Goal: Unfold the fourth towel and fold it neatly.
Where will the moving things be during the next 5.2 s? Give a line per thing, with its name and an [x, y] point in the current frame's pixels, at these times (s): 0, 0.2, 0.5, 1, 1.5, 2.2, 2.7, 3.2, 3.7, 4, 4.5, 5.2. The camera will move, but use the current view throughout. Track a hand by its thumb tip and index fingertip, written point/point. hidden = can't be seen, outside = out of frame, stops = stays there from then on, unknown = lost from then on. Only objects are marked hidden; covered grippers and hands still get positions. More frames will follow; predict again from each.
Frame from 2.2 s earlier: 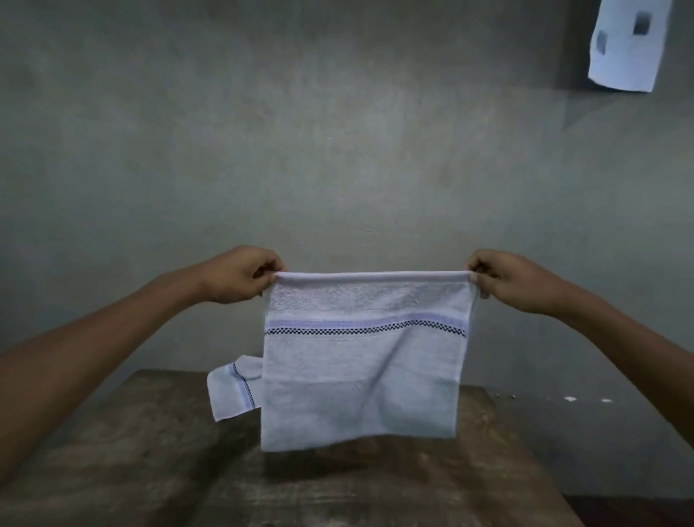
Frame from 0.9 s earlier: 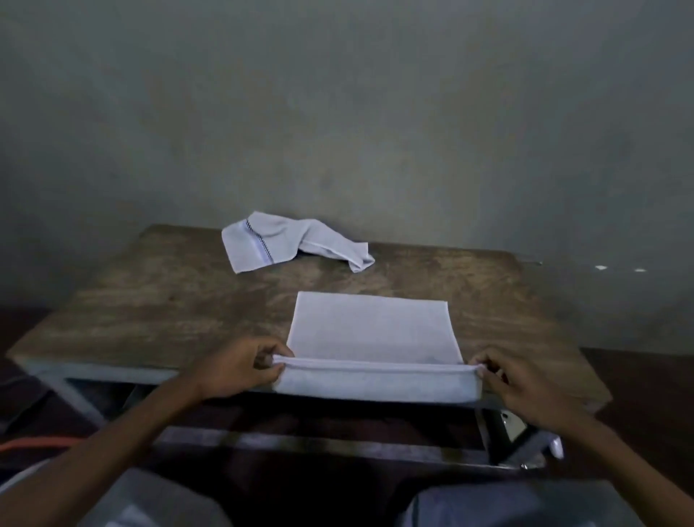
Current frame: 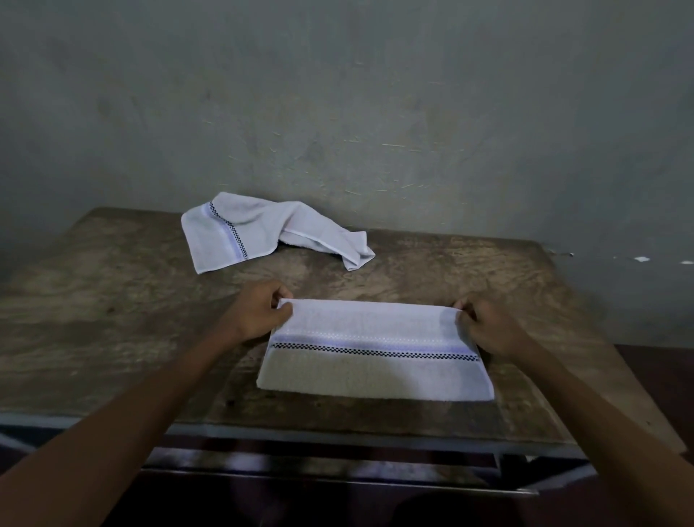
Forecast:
white towel with checkered stripe: [374, 350] [374, 351] [377, 328] [385, 323] [387, 340] [383, 335] [373, 336] [360, 334] [387, 346] [423, 351] [443, 336] [439, 342]
left hand: [288, 305]/[288, 303] [288, 306]/[289, 306] [290, 277]/[286, 272] [285, 343]/[291, 334] [314, 328]/[317, 320] [327, 333]/[306, 293] [282, 339]/[277, 337] [285, 345]/[280, 326] [315, 337]/[311, 337] [380, 354]/[378, 332] [492, 372]/[489, 362] [428, 316]/[431, 292]
right hand: [461, 311]/[453, 311] [456, 313]/[441, 305] [479, 287]/[483, 297] [482, 359]/[483, 358] [462, 339]/[472, 352] [436, 338]/[467, 309] [330, 286]/[325, 275] [305, 276]/[301, 287] [373, 257]/[357, 264] [420, 269]/[409, 271] [474, 297]/[471, 295] [467, 339]/[470, 320]

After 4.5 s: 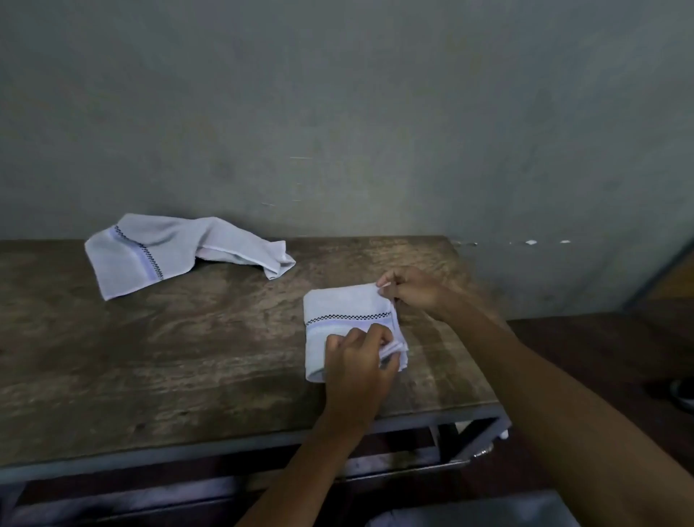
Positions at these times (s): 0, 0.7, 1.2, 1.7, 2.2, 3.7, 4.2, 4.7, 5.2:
white towel with checkered stripe: [350, 328] [351, 335] [350, 360] [347, 362] [354, 362] [356, 358] [356, 359] [353, 360] [347, 361]
left hand: [394, 354]/[389, 345] [341, 313]/[345, 290] [330, 375]/[309, 354] [316, 392]/[312, 405] [325, 355]/[324, 369] [372, 339]/[368, 309] [373, 338]/[365, 308] [344, 336]/[333, 311] [320, 358]/[295, 323]
right hand: [381, 290]/[378, 288] [375, 329]/[381, 311] [355, 334]/[357, 316] [346, 349]/[344, 327] [392, 319]/[383, 304] [390, 385]/[401, 398] [390, 388]/[400, 396] [415, 338]/[423, 358] [369, 339]/[388, 311]

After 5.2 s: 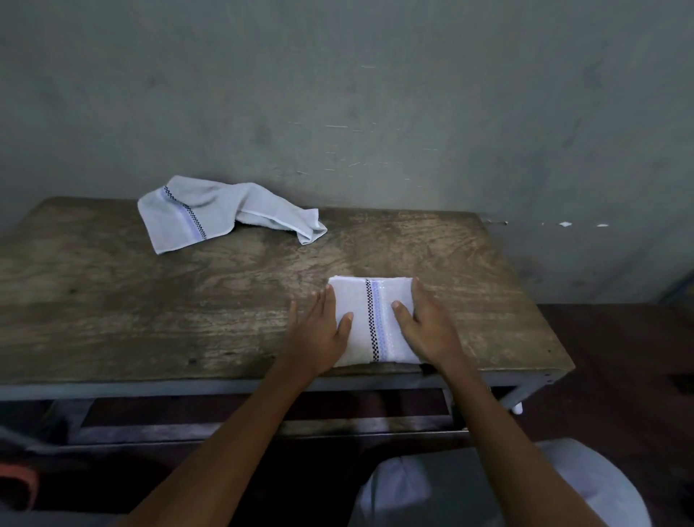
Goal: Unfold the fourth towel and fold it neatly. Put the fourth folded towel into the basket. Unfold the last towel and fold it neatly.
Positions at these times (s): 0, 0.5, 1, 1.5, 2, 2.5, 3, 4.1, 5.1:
white towel with checkered stripe: [374, 321] [377, 328] [214, 335] outside outside outside outside outside hidden
left hand: [350, 314]/[327, 284] [346, 309]/[339, 290] [172, 324]/[172, 315] outside outside outside outside outside [139, 270]/[151, 269]
right hand: [396, 302]/[414, 279] [400, 311]/[400, 320] [249, 294]/[265, 292] outside outside outside outside outside [203, 261]/[208, 262]

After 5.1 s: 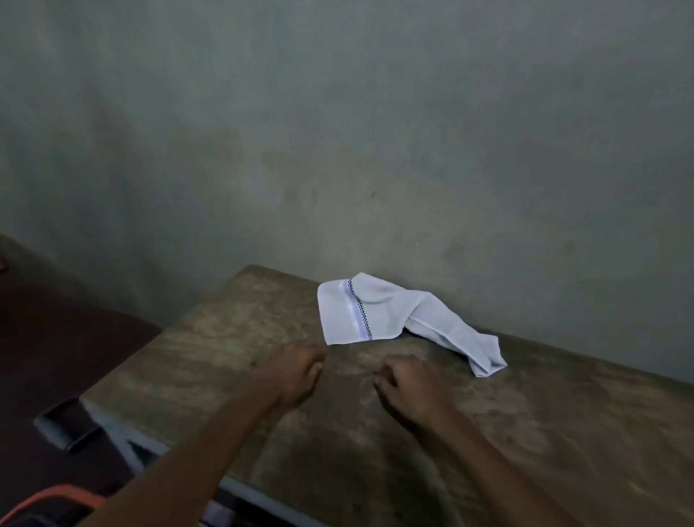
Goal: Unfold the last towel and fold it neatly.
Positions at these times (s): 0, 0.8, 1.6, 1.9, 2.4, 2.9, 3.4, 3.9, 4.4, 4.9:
white towel with checkered stripe: [401, 315] [393, 338] [412, 376] [423, 386] [454, 405] [471, 335] [493, 268] [488, 279] [560, 172] [523, 252]
left hand: [318, 364]/[322, 362] [323, 414]/[340, 397] [410, 518]/[399, 458] [420, 436]/[422, 427] [471, 383]/[476, 374] [354, 202]/[356, 220] outside outside unknown
right hand: [378, 373]/[379, 373] [362, 422]/[377, 406] [478, 491]/[490, 492] [516, 431]/[531, 439] [576, 343]/[598, 361] outside outside outside unknown

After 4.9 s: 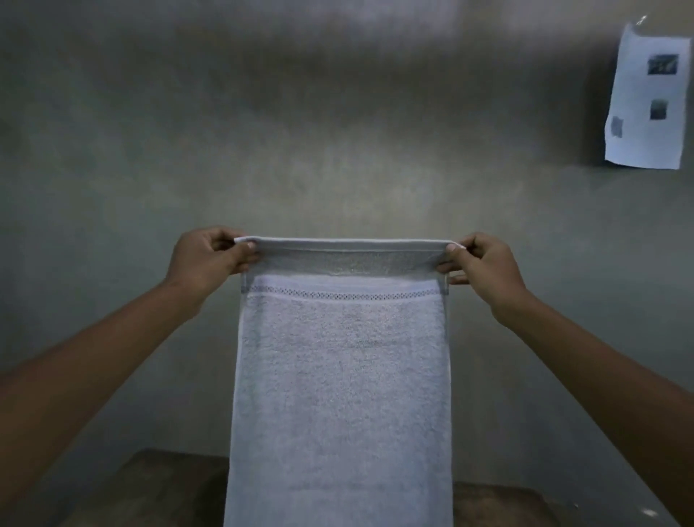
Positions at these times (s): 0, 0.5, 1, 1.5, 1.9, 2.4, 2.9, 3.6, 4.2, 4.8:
white towel with checkered stripe: [343, 413] [344, 495] outside outside outside outside outside outside [348, 473] [364, 497]
left hand: [252, 246]/[250, 244] [270, 343]/[267, 344] outside outside outside outside outside outside [240, 356]/[242, 361] [257, 364]/[263, 365]
right hand: [452, 244]/[452, 252] [425, 345]/[425, 350] outside outside outside outside outside outside [453, 357]/[464, 369] [469, 369]/[469, 377]

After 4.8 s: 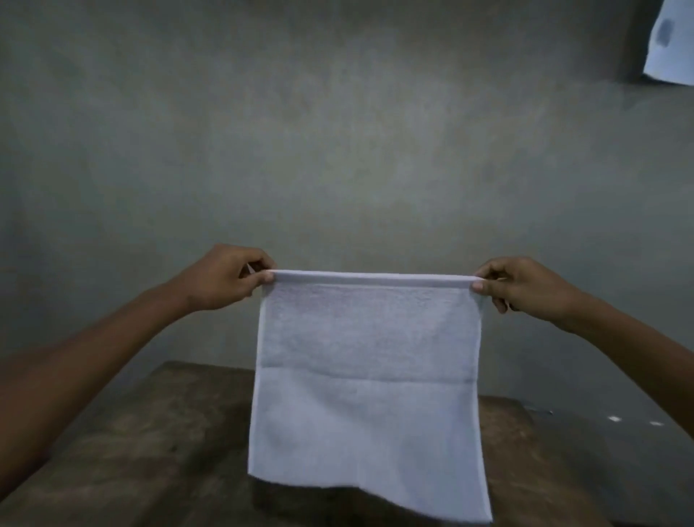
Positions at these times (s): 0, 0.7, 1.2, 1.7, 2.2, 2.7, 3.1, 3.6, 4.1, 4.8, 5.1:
white towel with checkered stripe: [369, 386] [375, 443] [369, 442] [367, 460] [366, 462] [376, 440] [380, 369] [373, 505] [372, 474] stops
left hand: [269, 276]/[275, 276] [297, 335]/[297, 338] [297, 395]/[302, 394] [289, 473]/[292, 469] [291, 490]/[291, 482] [293, 401]/[295, 401] [294, 343]/[296, 343] [293, 450]/[294, 454] [312, 421]/[310, 408] [328, 450]/[310, 420] [392, 469]/[380, 452]
right hand: [471, 283]/[472, 290] [457, 350]/[460, 358] [443, 411]/[439, 412] [453, 491]/[441, 481] [454, 505]/[450, 494] [462, 413]/[461, 414] [480, 354]/[473, 355] [459, 455]/[455, 461] [435, 434]/[438, 434] [423, 462]/[431, 438] [450, 440]/[445, 443]

